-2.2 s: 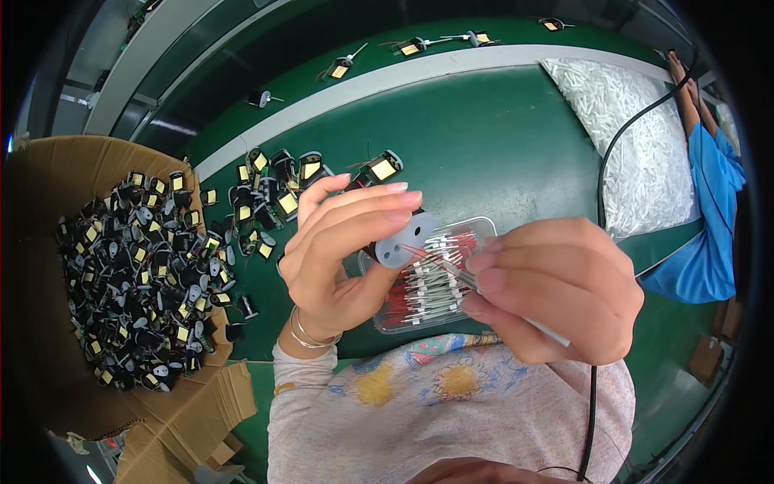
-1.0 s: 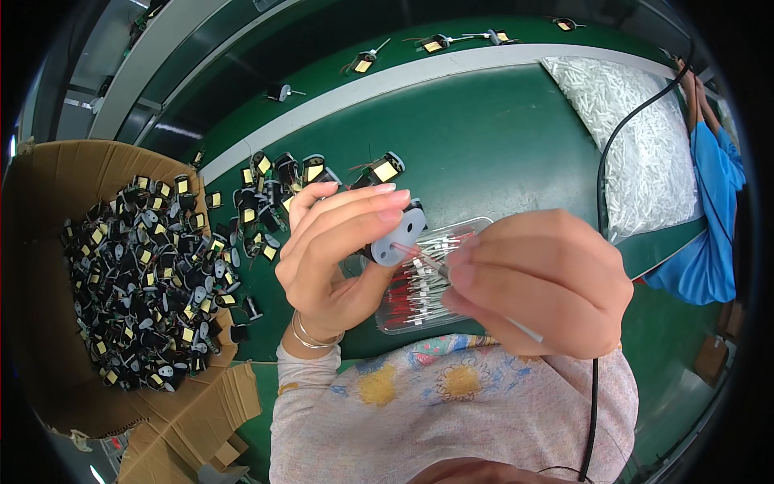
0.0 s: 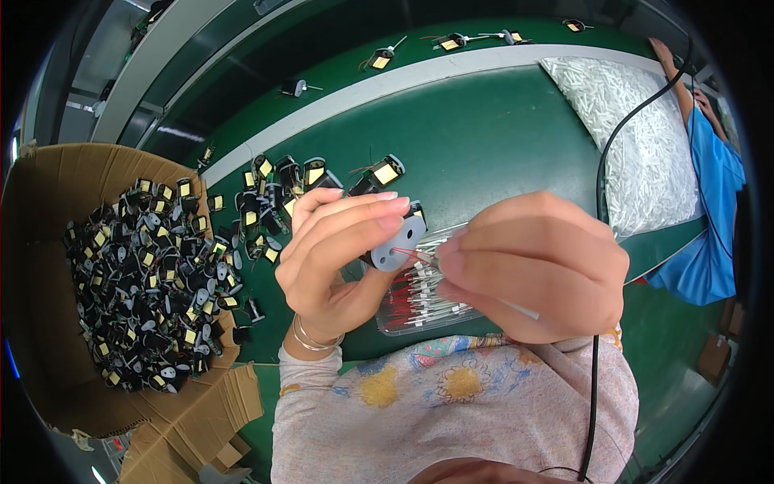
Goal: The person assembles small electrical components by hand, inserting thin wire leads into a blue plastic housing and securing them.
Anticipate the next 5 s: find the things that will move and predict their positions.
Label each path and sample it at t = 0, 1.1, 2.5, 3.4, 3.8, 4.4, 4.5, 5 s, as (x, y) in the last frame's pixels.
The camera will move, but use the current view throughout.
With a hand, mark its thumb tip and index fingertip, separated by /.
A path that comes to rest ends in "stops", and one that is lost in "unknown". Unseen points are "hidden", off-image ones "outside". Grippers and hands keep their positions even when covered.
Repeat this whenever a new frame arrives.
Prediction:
black housing with blue-grey cap: (395, 243) (381, 246) (274, 115) stops
black housing with blue-grey cap: (387, 172) (387, 172) hidden (336, 194) (380, 249) (400, 268) (399, 271) (415, 281)
white stem with red wire leads: (466, 280) (434, 238) (291, 92) stops
white stem with red wire leads: hidden hidden hidden (441, 251) (466, 166) (454, 190) (449, 198) (468, 215)
left hand: (414, 243)/(389, 218) (408, 261)/(373, 241) (405, 173)/(397, 156) (360, 209)/(338, 167) (395, 293)/(399, 229) (391, 307)/(430, 254) (388, 312)/(429, 258) (410, 324)/(440, 265)
right hand: (446, 280)/(448, 261) (453, 263)/(426, 235) (480, 214)/(470, 211) (458, 259)/(441, 239) (453, 190)/(445, 177) (439, 223)/(422, 219) (439, 225)/(413, 210) (450, 239)/(443, 218)

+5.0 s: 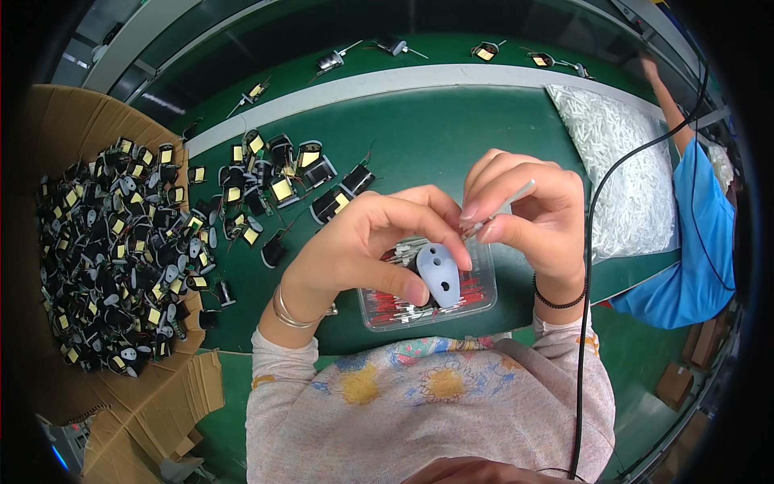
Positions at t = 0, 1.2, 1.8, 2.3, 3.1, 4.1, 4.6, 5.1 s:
black housing with blue-grey cap: (435, 273) (440, 227) (432, 215) (433, 211) (434, 224) (428, 217) (410, 164) (433, 112)
white stem with red wire leads: (493, 214) (535, 253) (514, 268) (521, 259) (488, 233) (480, 223) (462, 146) (461, 108)
left hand: (425, 316)/(459, 259) (449, 235)/(433, 204) (436, 222)/(418, 194) (428, 215)/(420, 191) (442, 245)/(409, 198) (437, 236)/(411, 224) (415, 167)/(399, 161) (428, 108)/(419, 105)
right hand: (472, 235)/(471, 214) (500, 257)/(535, 237) (492, 282)/(505, 258) (496, 277)/(499, 250) (461, 239)/(472, 225) (466, 241)/(464, 212) (461, 172)/(450, 127) (480, 155)/(501, 83)

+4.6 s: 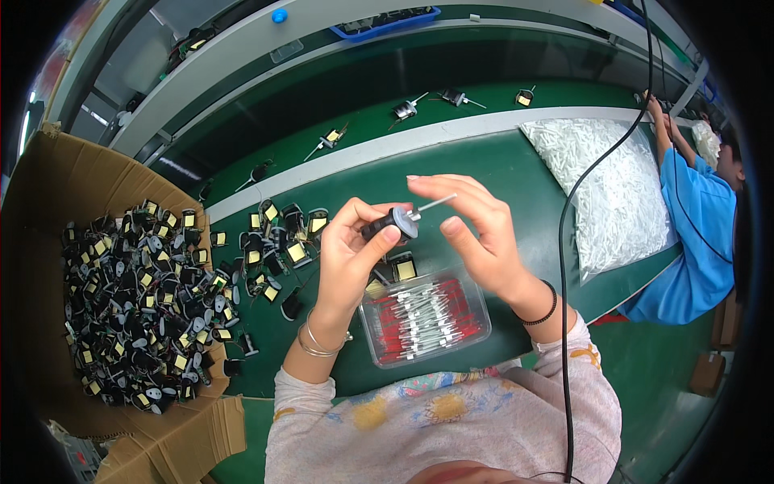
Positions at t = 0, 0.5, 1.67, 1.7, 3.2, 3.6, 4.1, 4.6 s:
black housing with blue-grey cap: (389, 226) (409, 178) (382, 156) stops
white stem with red wire leads: (432, 204) (435, 168) hidden hidden (390, 136) stops
white stem with red wire leads: hidden hidden hidden hidden (492, 273) (473, 305) (462, 311) (449, 317)
left hand: (398, 227)/(385, 223) (407, 174)/(400, 172) (413, 248)/(402, 239) (411, 248)/(401, 239) (408, 296)/(393, 255) (415, 296)/(396, 263) (414, 293)/(396, 261) (415, 288)/(386, 266)
right hand: (432, 226)/(420, 190) (450, 209)/(460, 142) (484, 277)/(474, 254) (477, 281)/(467, 262) (466, 300)/(489, 258) (447, 308)/(469, 290) (452, 313)/(468, 292) (439, 315)/(452, 301)

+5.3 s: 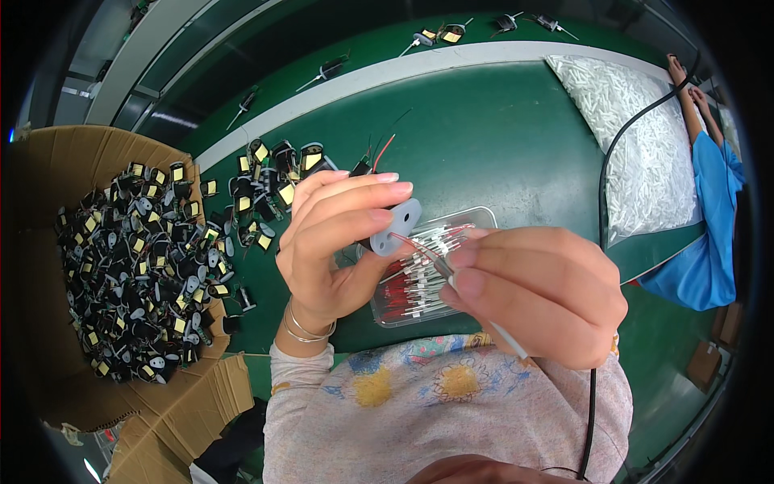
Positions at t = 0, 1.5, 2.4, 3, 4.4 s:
black housing with blue-grey cap: (392, 227) (393, 235) (388, 241) (375, 229) (378, 195)
white stem with red wire leads: (462, 288) (466, 301) (450, 317) hidden (425, 173)
left hand: (421, 239)/(379, 211) (424, 253)/(378, 219) (420, 255)/(372, 221) (377, 260)/(331, 210) (386, 206)/(368, 182)
right hand: (448, 284)/(468, 273) (448, 292)/(466, 274) (444, 297)/(461, 294) (429, 234)/(429, 225) (450, 151)/(421, 130)

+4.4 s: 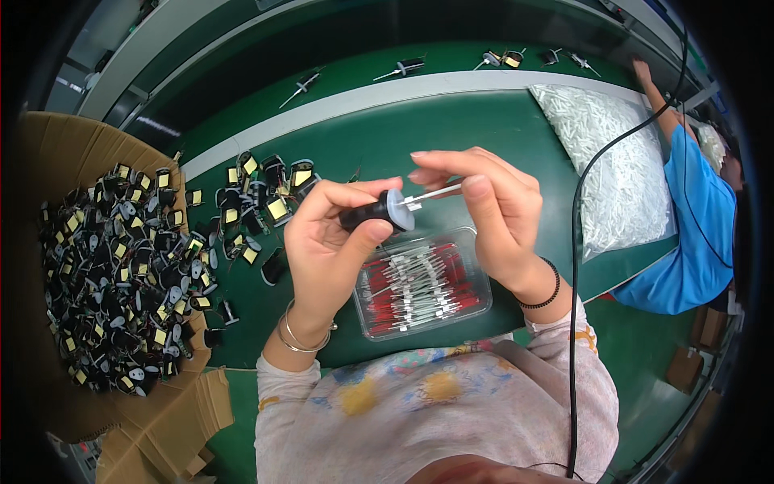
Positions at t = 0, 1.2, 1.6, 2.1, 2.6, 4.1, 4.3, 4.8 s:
black housing with blue-grey cap: (379, 213) hidden (431, 77) stops
black housing with blue-grey cap: hidden (344, 199) (329, 165) (332, 213) (415, 281) (416, 256) (417, 258) (405, 250)
white stem with red wire leads: (432, 195) hidden hidden (527, 67) stops
white stem with red wire leads: hidden hidden hidden (395, 281) (467, 205) (513, 265) (504, 254) (481, 282)
left hand: (387, 224)/(371, 200) (331, 195)/(356, 181) (332, 178)/(343, 146) (362, 252)/(333, 169) (423, 335)/(436, 269) (437, 283)/(414, 230) (438, 282)/(413, 238) (426, 261)/(406, 227)
right hand: (453, 177)/(426, 156) (447, 246)/(436, 229) (407, 285)/(398, 281) (408, 278)/(404, 268) (491, 189)/(491, 164) (489, 278)/(524, 251) (494, 260)/(515, 242) (470, 280)/(490, 265)

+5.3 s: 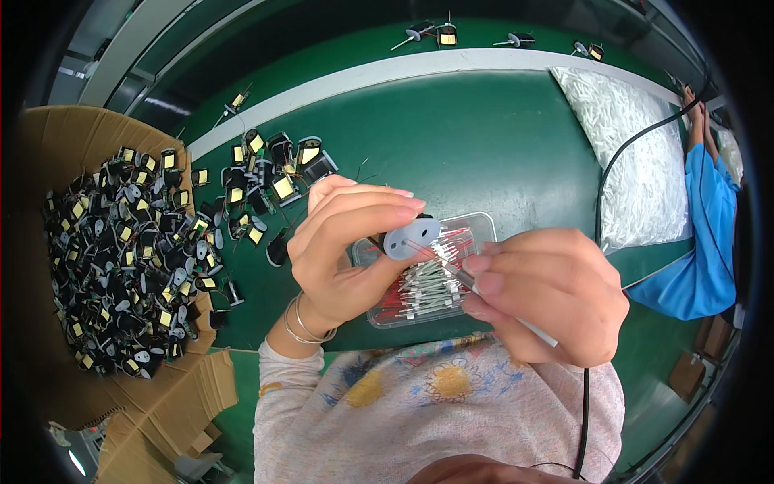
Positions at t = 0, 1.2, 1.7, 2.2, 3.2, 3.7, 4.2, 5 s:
black housing with blue-grey cap: (408, 238) (403, 240) (412, 243) (407, 235) (454, 114) (365, 44) stops
black housing with blue-grey cap: (318, 169) (318, 169) (318, 169) (318, 169) hidden hidden (325, 171) (396, 182)
white stem with red wire leads: (481, 290) (468, 294) (464, 267) (452, 234) (489, 111) (392, 44) stops
left hand: (434, 247)/(407, 213) (421, 244)/(399, 217) (425, 254)/(402, 214) (417, 247)/(394, 231) (451, 121)/(441, 103) (343, 75)/(347, 42) (345, 176)/(345, 158) (388, 188)/(379, 155)
right hand: (472, 290)/(494, 273) (452, 295)/(474, 279) (454, 274)/(450, 245) (467, 237)/(454, 222) (530, 90)/(495, 75) (427, 269)/(427, 259) (435, 273)/(432, 261) (482, 209)/(432, 129)

